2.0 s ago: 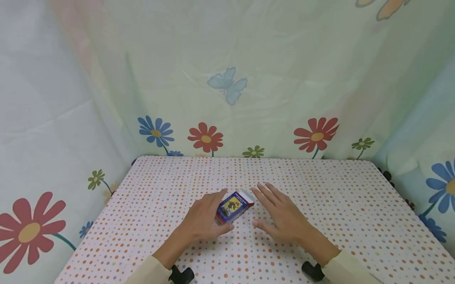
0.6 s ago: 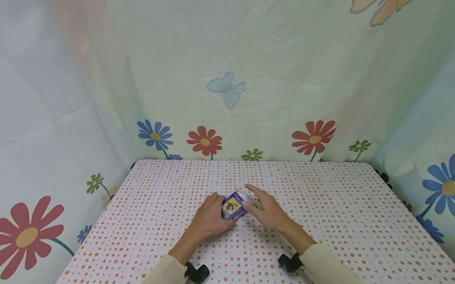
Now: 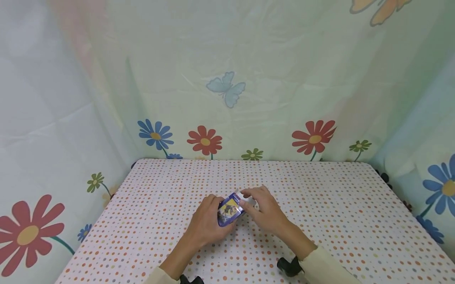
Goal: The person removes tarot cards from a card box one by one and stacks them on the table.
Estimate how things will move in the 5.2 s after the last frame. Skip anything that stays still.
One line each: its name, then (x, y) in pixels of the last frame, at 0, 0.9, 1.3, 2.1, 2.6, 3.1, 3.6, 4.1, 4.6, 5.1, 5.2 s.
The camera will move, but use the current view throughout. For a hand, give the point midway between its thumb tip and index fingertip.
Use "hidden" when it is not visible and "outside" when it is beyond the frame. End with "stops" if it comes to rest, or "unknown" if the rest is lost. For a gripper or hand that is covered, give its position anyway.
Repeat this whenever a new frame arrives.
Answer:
blue tarot card box: (230, 211) (226, 221) (221, 226) (218, 232) (217, 232) (217, 232) (215, 231) stops
left hand: (239, 212) (237, 223) (233, 227) (228, 232) (227, 233) (227, 233) (226, 231) stops
right hand: (250, 197) (249, 205) (246, 212) (247, 225) (245, 226) (245, 226) (245, 221) (246, 219) (250, 214) (257, 205) (258, 205)

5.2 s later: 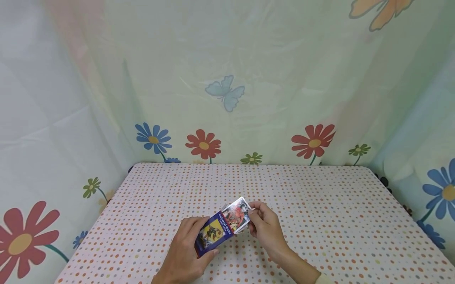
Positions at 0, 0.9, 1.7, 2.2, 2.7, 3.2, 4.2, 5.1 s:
dark tarot card with red-robed figure: (237, 215) (238, 213) (243, 211) (244, 207) (248, 205) (247, 206) (250, 212) (252, 214)
right hand: (258, 209) (261, 205) (268, 200) (266, 195) (267, 191) (263, 190) (264, 197) (263, 200)

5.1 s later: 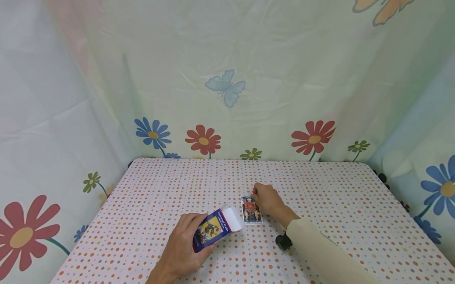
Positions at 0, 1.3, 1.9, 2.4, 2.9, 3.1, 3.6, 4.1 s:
right hand: (262, 196) (261, 199) (252, 211) (245, 217) (243, 220) (242, 221) (239, 219) (238, 219)

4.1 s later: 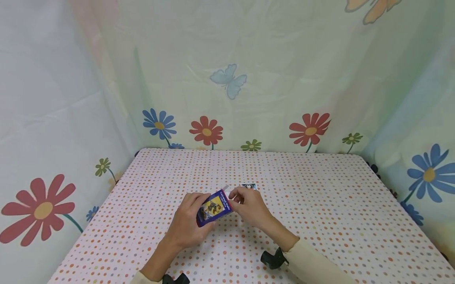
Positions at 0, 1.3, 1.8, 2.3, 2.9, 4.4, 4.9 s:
white tarot card with red heart: hidden hidden (229, 198) (232, 198) (234, 195) (249, 196) (250, 193)
right hand: (239, 201) (243, 207) (243, 207) (248, 203) (254, 196) (267, 185) (268, 182)

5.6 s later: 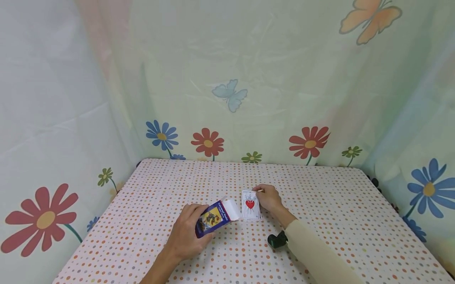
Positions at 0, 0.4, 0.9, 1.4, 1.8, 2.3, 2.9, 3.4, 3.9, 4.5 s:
right hand: (266, 192) (266, 193) (265, 194) (264, 195) (264, 194) (268, 189) (260, 196) (254, 198) (245, 205) (239, 208)

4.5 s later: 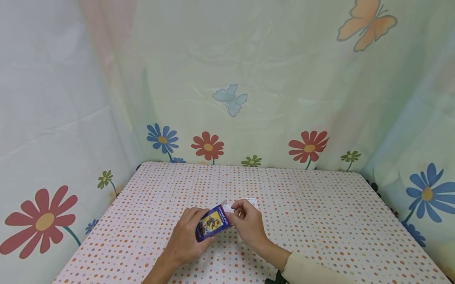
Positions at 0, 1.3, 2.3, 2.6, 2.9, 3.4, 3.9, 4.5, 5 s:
pale tarot card with standing red figure: hidden (228, 212) (231, 213) (232, 212) (233, 211) (234, 211) (237, 209) (240, 208) (244, 209)
right hand: (238, 212) (242, 221) (248, 216) (251, 215) (252, 214) (255, 211) (258, 207) (262, 202) (264, 199)

